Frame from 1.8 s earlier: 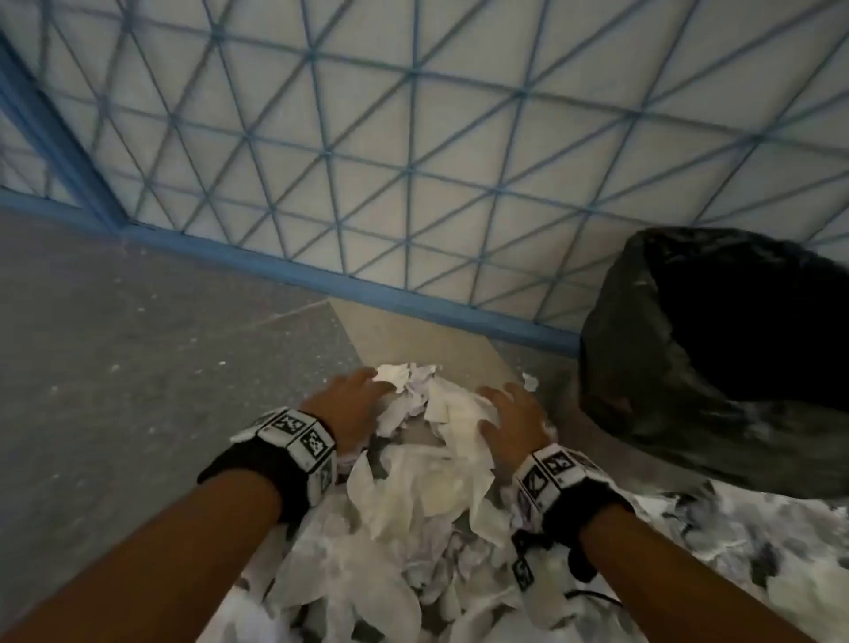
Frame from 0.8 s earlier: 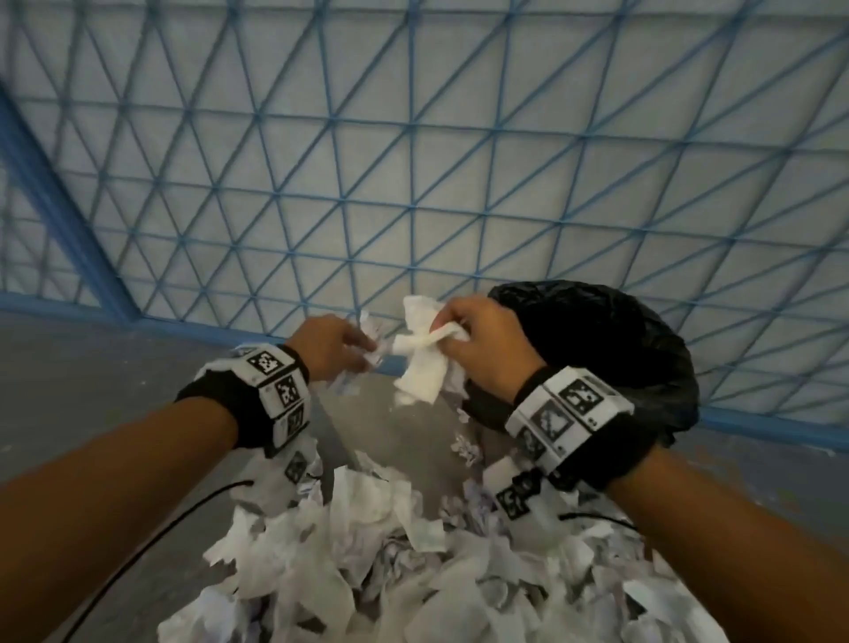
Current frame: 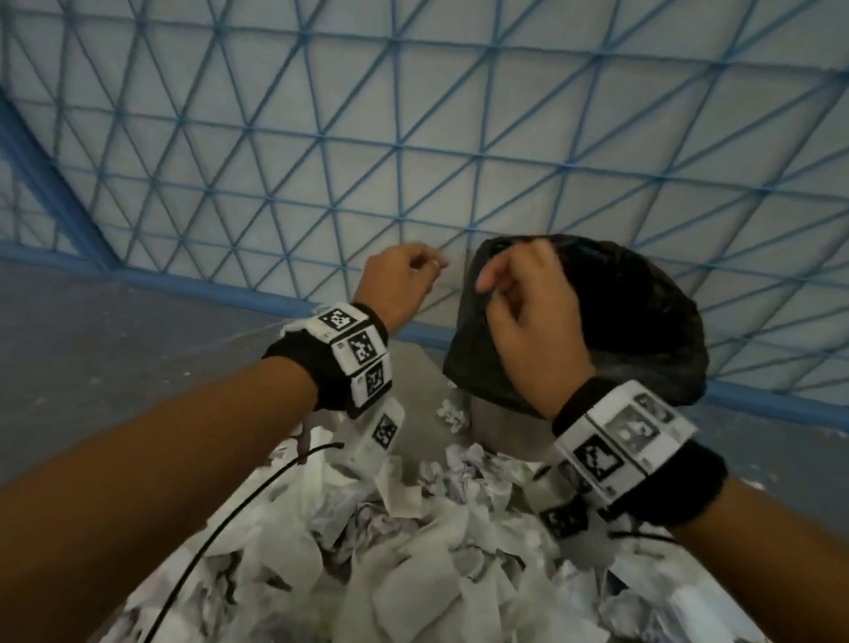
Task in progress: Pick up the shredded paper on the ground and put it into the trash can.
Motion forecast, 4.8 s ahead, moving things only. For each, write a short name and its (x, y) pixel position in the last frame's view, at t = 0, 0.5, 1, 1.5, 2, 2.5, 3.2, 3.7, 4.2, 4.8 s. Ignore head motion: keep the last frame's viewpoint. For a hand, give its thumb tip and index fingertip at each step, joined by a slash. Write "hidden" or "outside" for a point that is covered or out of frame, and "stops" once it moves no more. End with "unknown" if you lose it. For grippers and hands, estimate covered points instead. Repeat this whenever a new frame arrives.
bunch of white paper scraps: hidden (370, 459) (366, 466) (347, 398) (504, 248) (531, 335) hidden hidden hidden hidden
bunch of white paper scraps: hidden hidden hidden hidden hidden hidden (282, 424) (289, 397) (438, 259) hidden
bunch of white paper scraps: hidden hidden hidden hidden hidden hidden (351, 432) (347, 414) (515, 220) hidden
left hand: (440, 264)/(447, 269) (345, 485)/(356, 446) (339, 472)/(346, 455) (317, 405)/(328, 383) (484, 221)/(493, 211) (495, 263)/(511, 225) (281, 454)/(288, 400) (290, 419)/(293, 403) (467, 262)/(460, 247) (485, 260)/(492, 217)
right hand: (500, 302)/(482, 292) (434, 419)/(432, 407) (441, 383)/(449, 364) (381, 375)/(384, 362) (591, 233)/(595, 216) (594, 270)/(575, 239) (358, 443)/(370, 397) (363, 423)/(352, 410) (540, 225)/(523, 206) (561, 273)/(550, 250)

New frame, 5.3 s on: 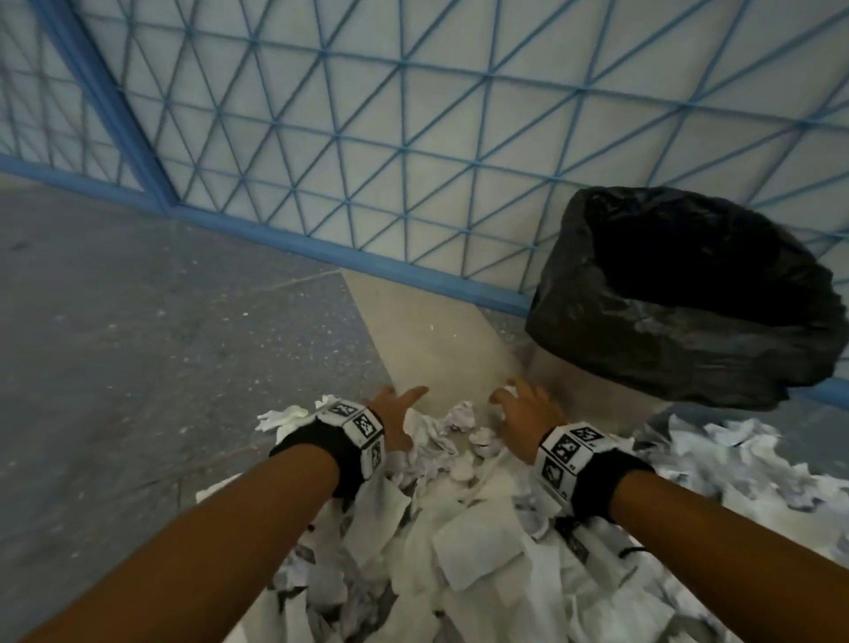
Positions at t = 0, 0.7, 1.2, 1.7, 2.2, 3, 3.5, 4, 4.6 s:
bunch of white paper scraps: (431, 435) (425, 437) (435, 268) (683, 272) hidden hidden hidden hidden hidden
bunch of white paper scraps: hidden (461, 437) (557, 293) (741, 233) hidden hidden hidden hidden hidden
bunch of white paper scraps: hidden hidden hidden hidden hidden (323, 437) (352, 466) (482, 285) (716, 209)
left hand: (412, 446)/(423, 386) (420, 430)/(417, 410) (451, 256)/(446, 233) (680, 245)/(687, 196) (362, 340)/(379, 334) (309, 411)/(316, 403) (326, 489)/(324, 447) (318, 354)/(336, 333) (693, 233)/(664, 221)
right hand: (502, 422)/(490, 395) (471, 423)/(465, 412) (543, 265)/(529, 239) (751, 216)/(745, 187) (491, 327)/(475, 320) (342, 454)/(329, 415) (397, 453)/(384, 440) (493, 260)/(493, 230) (735, 216)/(741, 199)

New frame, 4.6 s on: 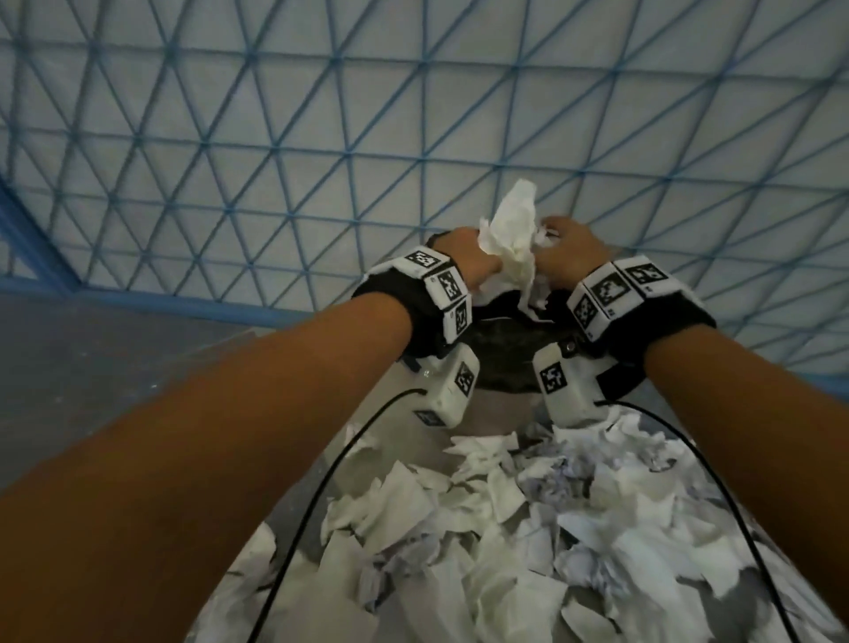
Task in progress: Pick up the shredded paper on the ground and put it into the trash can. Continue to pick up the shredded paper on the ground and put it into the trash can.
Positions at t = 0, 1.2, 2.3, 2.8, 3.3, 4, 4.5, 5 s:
bunch of white paper scraps: hidden (371, 543) (337, 460) (503, 247) (462, 309) (462, 309) (462, 309) hidden
crumpled white paper: hidden hidden hidden hidden hidden (413, 543) (414, 524) (377, 279)
crumpled white paper: hidden hidden hidden hidden (468, 491) (466, 513) (460, 514) (472, 290)
left hand: (498, 262)/(484, 254) (340, 454)/(339, 440) (306, 440)/(299, 438) (456, 219)/(439, 219) (384, 278)/(387, 266) (403, 470)/(401, 467) (405, 507)/(402, 493) (364, 277)/(358, 262)
right hand: (526, 245)/(535, 232) (361, 520)/(341, 514) (345, 434)/(322, 417) (528, 220)/(524, 198) (478, 293)/(455, 278) (471, 491)/(457, 473) (463, 485)/(454, 482) (465, 280)/(460, 258)

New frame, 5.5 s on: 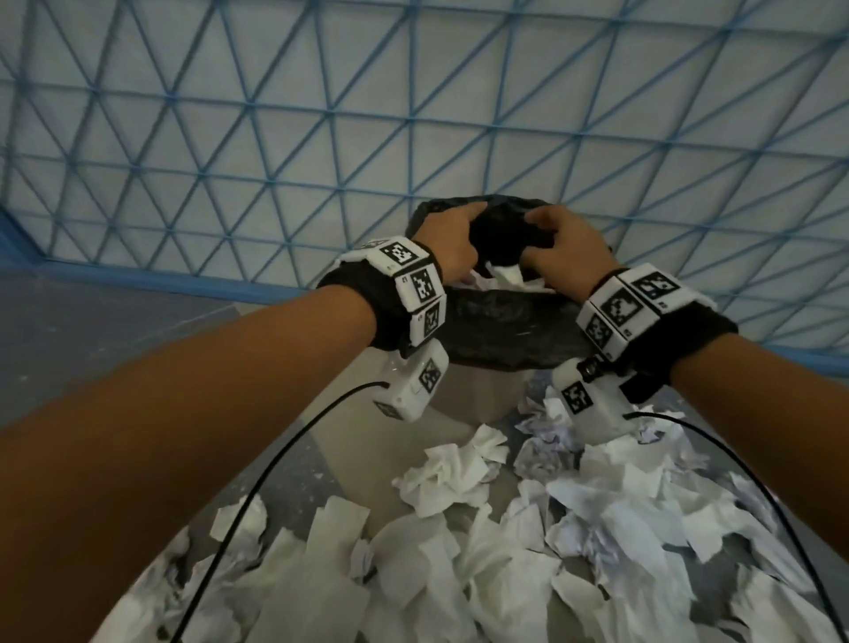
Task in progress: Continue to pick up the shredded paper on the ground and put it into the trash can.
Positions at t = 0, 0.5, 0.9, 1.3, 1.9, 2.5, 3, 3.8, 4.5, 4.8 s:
bunch of white paper scraps: hidden (221, 543) (241, 530) (186, 517) (304, 232) (483, 272) (483, 272) hidden hidden hidden
bunch of white paper scraps: hidden (304, 575) (290, 593) (289, 540) (449, 214) (519, 268) (519, 268) hidden hidden hidden
bunch of white paper scraps: hidden hidden hidden hidden hidden hidden (106, 628) (152, 564) (373, 180) (507, 226)
bunch of white paper scraps: hidden hidden hidden hidden (263, 547) (263, 547) (263, 547) (267, 527) (491, 164) (532, 219)
left hand: (465, 247)/(481, 199) (210, 465)/(227, 438) (251, 577)/(257, 530) (213, 504)/(209, 485) (316, 228)/(337, 219) (496, 231)/(517, 198) (259, 365)/(294, 348) (185, 566)/(188, 528) (428, 182)/(402, 171) (510, 220)/(494, 207)
right hand: (521, 252)/(526, 217) (297, 493)/(289, 466) (306, 599)/(285, 576) (311, 517)/(285, 482) (431, 200)/(435, 196) (540, 202)/(529, 190) (320, 399)/(304, 395) (272, 504)/(266, 499) (501, 154)/(505, 143) (543, 210)/(543, 191)

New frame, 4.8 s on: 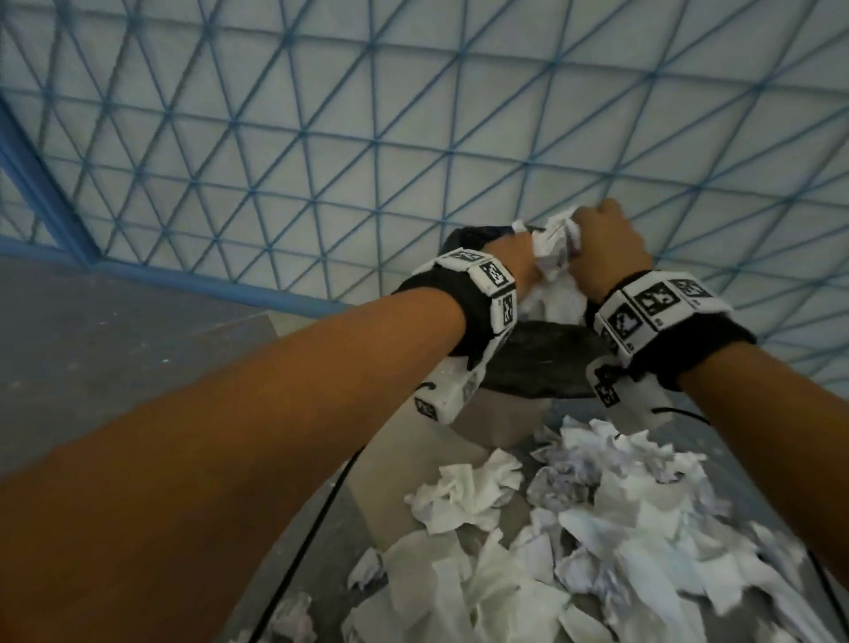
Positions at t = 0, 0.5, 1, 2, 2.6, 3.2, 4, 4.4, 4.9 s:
bunch of white paper scraps: outside outside outside (162, 605) (532, 186) (516, 285) hidden hidden hidden
white paper scrap: hidden hidden hidden hidden hidden hidden (126, 533) (126, 533) (178, 500)
left hand: (539, 252)/(523, 238) (404, 290)/(412, 254) outside (198, 573)/(168, 579) (519, 175)/(507, 170) (502, 284)/(508, 276) outside outside (187, 492)/(175, 472)
right hand: (571, 245)/(572, 226) (480, 273)/(469, 226) outside/(255, 640) (273, 528)/(246, 505) (549, 214)/(568, 177) (526, 313)/(521, 309) outside outside outside

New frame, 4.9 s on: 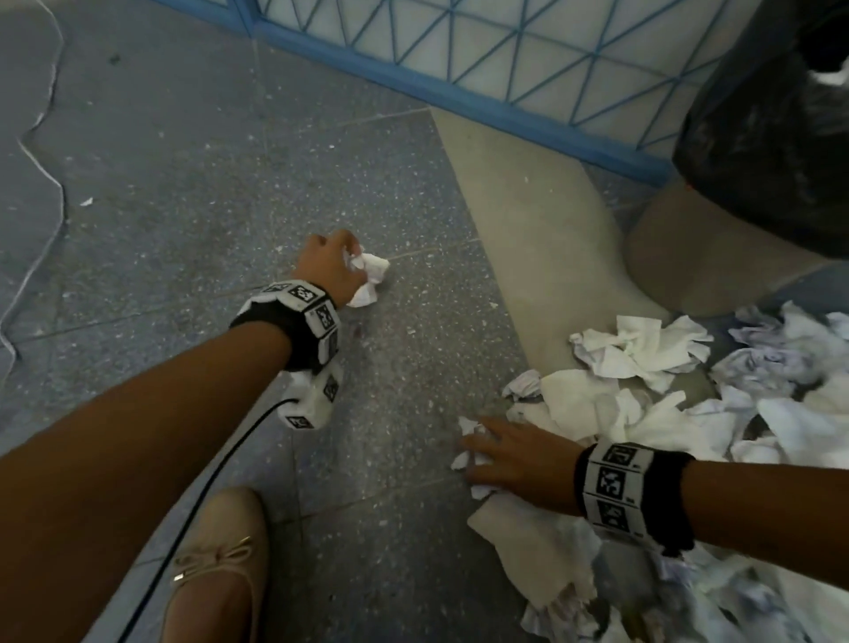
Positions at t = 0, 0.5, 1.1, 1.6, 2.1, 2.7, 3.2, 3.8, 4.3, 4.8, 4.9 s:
white paper scrap: (367, 276) (419, 273) outside outside hidden hidden hidden hidden hidden hidden hidden
small wad of paper scraps: (470, 448) (540, 335) outside hidden hidden hidden hidden hidden hidden hidden hidden
bunch of white paper scraps: (642, 349) (642, 349) (642, 349) (642, 349) (648, 348) (614, 357) (577, 424) (771, 283) outside outside outside
left hand: (366, 275)/(354, 254) (416, 286)/(411, 271) outside outside (636, 371)/(641, 335) (599, 339)/(575, 324) (557, 410)/(555, 389) (729, 244)/(750, 250) outside outside outside
right hand: (485, 485)/(483, 489) (523, 346)/(509, 325) outside outside (679, 380)/(680, 331) (681, 354)/(659, 329) (620, 431)/(584, 407) (838, 291)/(819, 249) outside outside outside

